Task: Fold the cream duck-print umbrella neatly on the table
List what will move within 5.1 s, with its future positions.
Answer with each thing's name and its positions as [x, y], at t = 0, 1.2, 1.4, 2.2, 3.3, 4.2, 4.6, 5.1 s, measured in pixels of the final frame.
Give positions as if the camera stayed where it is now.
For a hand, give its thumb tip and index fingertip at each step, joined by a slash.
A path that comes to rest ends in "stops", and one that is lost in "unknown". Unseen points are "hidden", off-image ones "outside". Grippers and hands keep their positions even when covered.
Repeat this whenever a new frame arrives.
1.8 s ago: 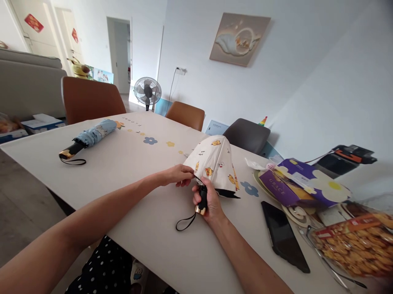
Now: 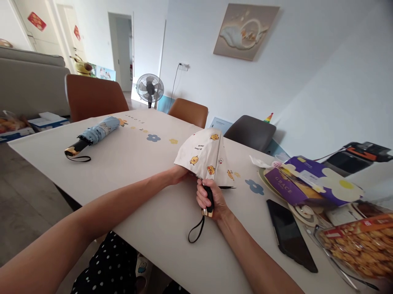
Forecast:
cream duck-print umbrella: [205, 163] [192, 163] [199, 161] [208, 165] [198, 165] [207, 171] [207, 167] [213, 172]
right hand: [202, 180]/[200, 183] [189, 192]/[187, 198] [193, 186]/[192, 197] [195, 182]/[198, 192] [184, 189]/[189, 199] [190, 183]/[191, 184] [195, 178]/[193, 182] [191, 180]/[192, 183]

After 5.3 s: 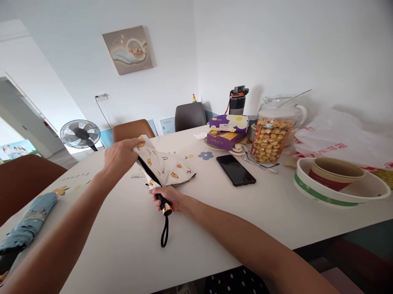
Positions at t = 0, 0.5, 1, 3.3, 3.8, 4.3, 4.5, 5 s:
cream duck-print umbrella: [160, 171] [156, 173] [156, 177] [129, 189] [168, 160] [171, 174] [166, 175] [172, 178]
left hand: [130, 153]/[142, 142] [113, 192]/[123, 177] [117, 205]/[125, 195] unknown
right hand: [150, 193]/[153, 193] [158, 174]/[156, 188] [152, 187]/[156, 190] [131, 231]/[134, 233] [154, 184]/[159, 193] unknown

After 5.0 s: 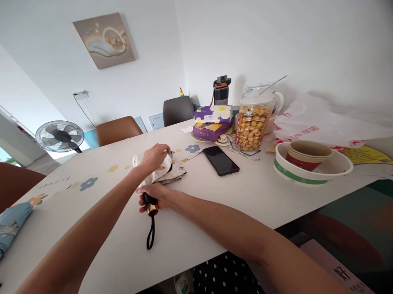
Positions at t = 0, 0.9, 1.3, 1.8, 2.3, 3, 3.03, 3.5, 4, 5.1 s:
cream duck-print umbrella: [156, 173] [145, 171] [145, 173] [147, 172] [146, 172] [140, 175] [139, 174] [130, 176] [152, 174] [151, 176]
left hand: [165, 152]/[169, 152] [102, 188]/[101, 187] [106, 201]/[109, 201] [133, 191]/[132, 187] [134, 194]/[136, 195] [130, 160]/[132, 161] [129, 160]/[130, 161] [108, 162]/[122, 157] unknown
right hand: [137, 192]/[139, 193] [144, 169]/[144, 186] [139, 182]/[145, 187] [139, 184]/[143, 187] [135, 183]/[139, 189] [131, 198]/[137, 197] [130, 198]/[137, 198] [119, 207]/[125, 208] [131, 193]/[135, 194] [130, 199]/[132, 195]

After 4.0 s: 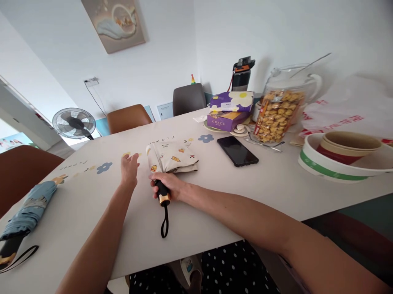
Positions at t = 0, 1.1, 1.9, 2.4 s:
cream duck-print umbrella: [167, 162] [166, 163] [149, 161] [148, 165]

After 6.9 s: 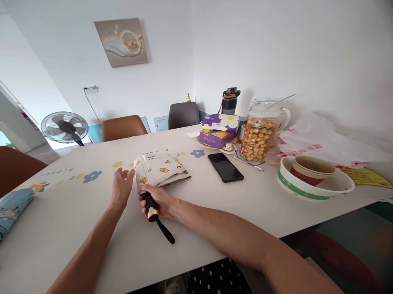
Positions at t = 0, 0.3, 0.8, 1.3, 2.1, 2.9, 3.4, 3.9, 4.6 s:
cream duck-print umbrella: [155, 173] [156, 173] [156, 174] [150, 172] [145, 174] [150, 173] [149, 172] [148, 174] [135, 180]
left hand: [134, 170]/[125, 167] [166, 173]/[165, 168] [174, 163]/[174, 168] unknown
right hand: [139, 188]/[141, 192] [138, 189]/[140, 193] [141, 190]/[140, 195] [136, 191]/[139, 196] [143, 178]/[146, 187] [145, 182]/[149, 186] [141, 186]/[145, 190] [133, 191]/[139, 196] [126, 202]/[132, 206]

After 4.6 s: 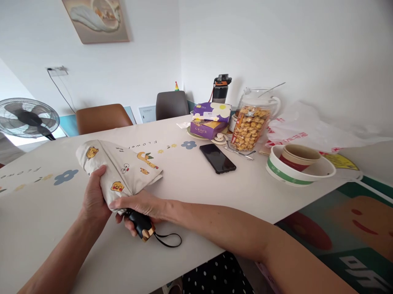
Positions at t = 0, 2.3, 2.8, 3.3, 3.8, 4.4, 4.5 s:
cream duck-print umbrella: [118, 178] [135, 180] [137, 177] [132, 177] [137, 179] [134, 176] [134, 175]
left hand: [109, 166]/[120, 165] [106, 175]/[101, 168] [144, 173]/[144, 170] [168, 175]/[164, 172] [153, 151]/[153, 150] [89, 178]/[83, 172] [90, 181]/[84, 169]
right hand: [107, 207]/[117, 210] [111, 197]/[122, 202] [117, 198]/[122, 204] [119, 199]/[119, 207] [120, 202]/[119, 207] [118, 197]/[122, 198] [117, 196]/[124, 197]

